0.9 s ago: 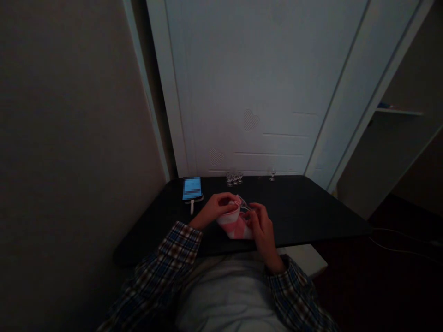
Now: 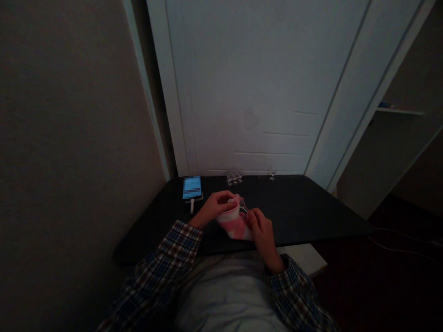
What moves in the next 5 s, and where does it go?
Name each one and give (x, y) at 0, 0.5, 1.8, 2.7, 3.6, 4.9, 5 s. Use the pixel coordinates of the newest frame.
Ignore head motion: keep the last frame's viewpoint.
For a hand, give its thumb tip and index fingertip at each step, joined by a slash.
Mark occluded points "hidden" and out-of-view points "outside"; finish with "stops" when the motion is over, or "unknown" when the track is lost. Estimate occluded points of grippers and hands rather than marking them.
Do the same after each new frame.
right hand: (251, 213)/(247, 219) (247, 214)/(251, 208) (244, 217)/(249, 213) (247, 217)/(243, 216) stops

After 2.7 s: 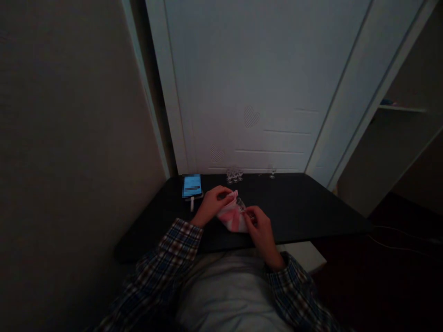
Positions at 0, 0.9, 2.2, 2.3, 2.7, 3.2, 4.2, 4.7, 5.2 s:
left hand: (234, 197)/(234, 195) (237, 210)/(239, 201) (237, 202)/(240, 199) (237, 202)/(241, 197) (235, 206)/(238, 200) (234, 204)/(238, 204) (234, 200)/(237, 197) stops
right hand: (247, 215)/(243, 214) (247, 213)/(243, 215) (246, 214)/(242, 214) (247, 213)/(243, 214) (248, 213)/(242, 215) (246, 214)/(242, 218) (245, 213)/(249, 204) (249, 212)/(250, 207) (251, 211)/(246, 211)

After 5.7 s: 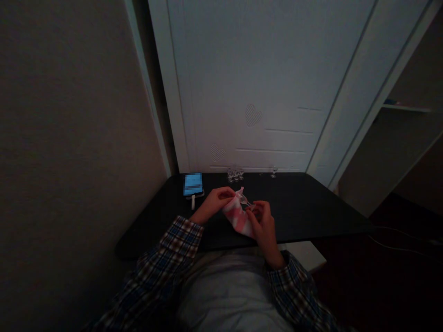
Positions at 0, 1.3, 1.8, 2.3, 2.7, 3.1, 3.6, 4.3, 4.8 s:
pink and white striped cloth: (237, 216) (236, 215) (236, 214) (236, 214) (237, 218) (235, 216) (234, 210) (232, 206) (234, 214)
left hand: (236, 200)/(236, 199) (234, 202)/(236, 201) (232, 200)/(235, 200) (235, 200)/(236, 199) (235, 203)/(238, 201) (235, 201)/(238, 197) (232, 191)/(237, 187) (228, 188)/(230, 184) (235, 195)/(238, 190)
right hand: (250, 211)/(254, 204) (248, 212)/(252, 207) (248, 212)/(251, 208) (249, 211)/(249, 212) (252, 211)/(255, 204) (248, 212)/(250, 205) (245, 214)/(245, 212) stops

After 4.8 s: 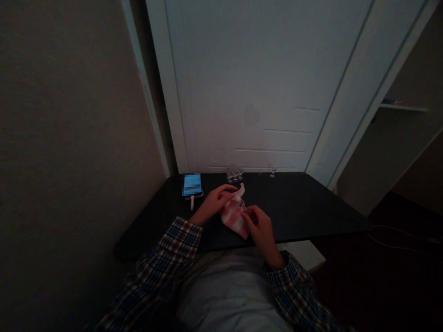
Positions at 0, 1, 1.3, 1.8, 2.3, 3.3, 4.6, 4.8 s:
small clear stemmed glass: (242, 207) (243, 209) (242, 210) (242, 210) (240, 208) (266, 181) (266, 174) (266, 172)
left hand: (234, 195)/(237, 190) (236, 202)/(238, 191) (238, 205)/(239, 193) (237, 201)/(237, 190) (236, 200)/(235, 190) (222, 200)/(230, 194) (220, 196)/(229, 191) (220, 195)/(229, 190)
right hand: (245, 214)/(244, 216) (246, 215)/(245, 213) (244, 216)/(243, 214) (244, 216)/(243, 214) (243, 214)/(243, 212) (264, 189)/(266, 189) (269, 185)/(263, 181) (266, 182)/(264, 180)

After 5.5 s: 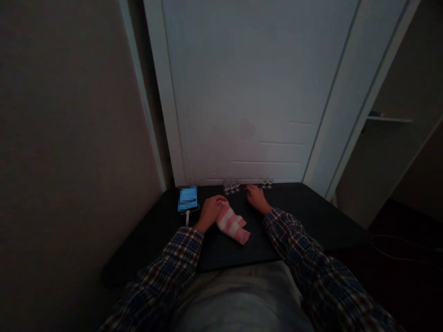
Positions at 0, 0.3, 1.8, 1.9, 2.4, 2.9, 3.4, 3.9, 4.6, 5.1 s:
small clear stemmed glass: (237, 185) (236, 186) (230, 205) (229, 205) (232, 207) (232, 209) (232, 206) (232, 204) stops
right hand: (249, 193)/(245, 190) (241, 194)/(234, 191) (236, 205)/(235, 207) (236, 205)/(234, 207) (236, 207)/(235, 204) (235, 209)/(234, 205) (233, 213)/(233, 205) (236, 204)/(238, 197) (236, 203)/(239, 201) (237, 203)/(237, 201)

